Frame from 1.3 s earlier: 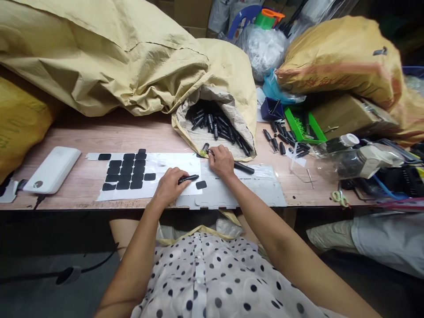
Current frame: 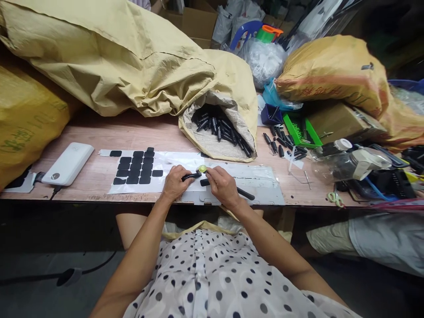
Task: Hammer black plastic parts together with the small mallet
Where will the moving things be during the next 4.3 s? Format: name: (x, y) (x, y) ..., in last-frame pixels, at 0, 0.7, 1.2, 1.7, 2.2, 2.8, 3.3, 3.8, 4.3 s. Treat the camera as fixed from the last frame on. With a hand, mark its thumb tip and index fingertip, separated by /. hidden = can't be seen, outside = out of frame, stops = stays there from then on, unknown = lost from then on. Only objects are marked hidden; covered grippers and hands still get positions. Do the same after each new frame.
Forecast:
small mallet with yellow tip and black handle: (226, 184) (229, 165) (228, 165) (227, 165) (226, 166) (227, 165) (228, 165) (218, 184) (226, 183)
black plastic tube part: (191, 176) (192, 175) (198, 218) hidden hidden hidden hidden hidden hidden
black plastic tube part: hidden hidden hidden hidden hidden (196, 168) (190, 175) (186, 175) (190, 174)
left hand: (192, 178)/(193, 176) (191, 177)/(192, 175) (198, 219)/(201, 222) (201, 226)/(201, 228) (202, 127)/(198, 123) (195, 167)/(196, 166) (191, 177)/(192, 174) stops
right hand: (206, 175)/(200, 170) (212, 157)/(210, 156) (210, 158)/(209, 155) (210, 157)/(209, 155) (209, 158)/(208, 156) (209, 158)/(209, 155) (212, 157)/(208, 154) (198, 176)/(192, 173) (206, 172)/(201, 168)

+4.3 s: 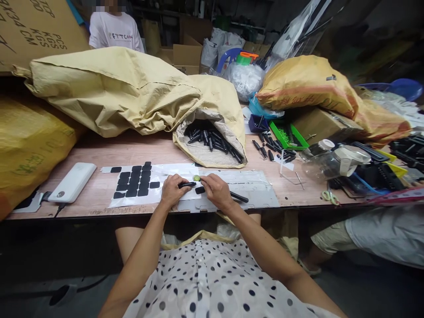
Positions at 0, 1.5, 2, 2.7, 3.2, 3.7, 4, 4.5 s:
small mallet with yellow tip and black handle: (221, 190) (221, 170) (223, 172) (222, 170) (222, 171) (215, 189) (215, 191) (222, 179)
black plastic tube part: hidden hidden hidden (201, 145) (186, 184) stops
left hand: (188, 186)/(189, 184) (188, 226)/(187, 230) (208, 163)/(208, 161) (201, 149)/(201, 146) (188, 185)/(188, 183) stops
right hand: (201, 181)/(196, 178) (205, 164)/(203, 162) (205, 165)/(204, 163) (204, 165)/(203, 163) (205, 165)/(203, 163) (194, 182)/(189, 179) (194, 183)/(189, 180) (203, 169)/(199, 167)

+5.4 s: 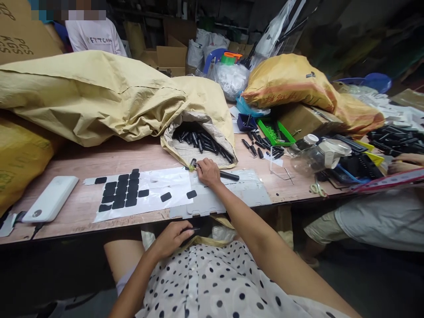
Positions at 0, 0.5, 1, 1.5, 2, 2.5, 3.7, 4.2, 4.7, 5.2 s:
small mallet with yellow tip and black handle: (215, 172) (215, 172) (215, 173) (214, 173) (214, 172) (208, 188) (218, 172) stops
black plastic tube part: hidden hidden hidden (193, 151) (182, 188) (181, 188) (182, 189) (196, 215) hidden hidden
left hand: (191, 228)/(191, 234) (186, 237)/(187, 232) (201, 149)/(200, 152) (194, 154)/(194, 154) (182, 192)/(182, 186) (180, 191)/(178, 190) (179, 192)/(178, 191) (193, 216)/(195, 214) unknown
right hand: (197, 167)/(195, 165) (197, 167)/(195, 165) (197, 168)/(196, 166) (196, 168)/(195, 166) (197, 168)/(195, 165) (188, 180)/(183, 177) (200, 166)/(197, 163) (200, 167)/(198, 164) stops

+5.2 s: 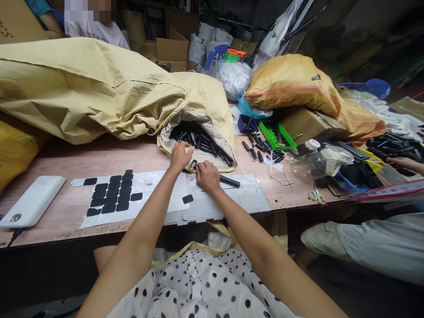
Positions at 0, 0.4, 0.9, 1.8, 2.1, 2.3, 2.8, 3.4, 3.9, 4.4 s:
small mallet with yellow tip and black handle: (215, 176) (215, 176) (215, 175) (215, 175) (213, 180) (205, 192) (208, 198) (217, 176) stops
black plastic tube part: hidden hidden (181, 185) (178, 192) (177, 192) (176, 191) (176, 191) (177, 191) (183, 212) hidden
left hand: (193, 148)/(192, 148) (185, 137)/(184, 135) (177, 187)/(180, 186) (177, 193)/(179, 189) (176, 194)/(178, 190) (176, 194)/(178, 191) (176, 194)/(178, 191) (177, 195)/(178, 191) (182, 215)/(185, 213) (181, 237)/(183, 234)
right hand: (197, 169)/(196, 168) (196, 170)/(195, 168) (196, 169)/(195, 166) (197, 168)/(196, 165) (195, 170)/(191, 168) (185, 184)/(180, 181) (185, 191)/(180, 188) (199, 168)/(196, 166) stops

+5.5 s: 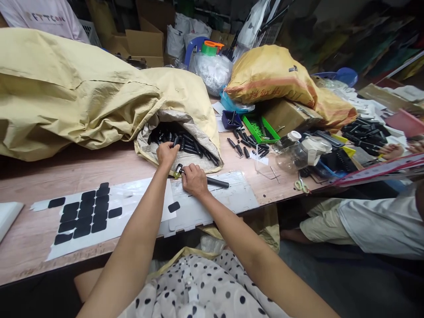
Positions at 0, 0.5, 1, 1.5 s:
small mallet with yellow tip and black handle: (202, 178) (204, 178) (204, 182) (192, 202)
black plastic tube part: (175, 143) (160, 200) stops
left hand: (177, 147)/(177, 149) (161, 201)/(161, 197) (162, 200)/(163, 196) (163, 198)/(164, 195)
right hand: (182, 174)/(182, 172) (183, 173)/(182, 170) (182, 174)/(178, 172) (167, 200)/(164, 197)

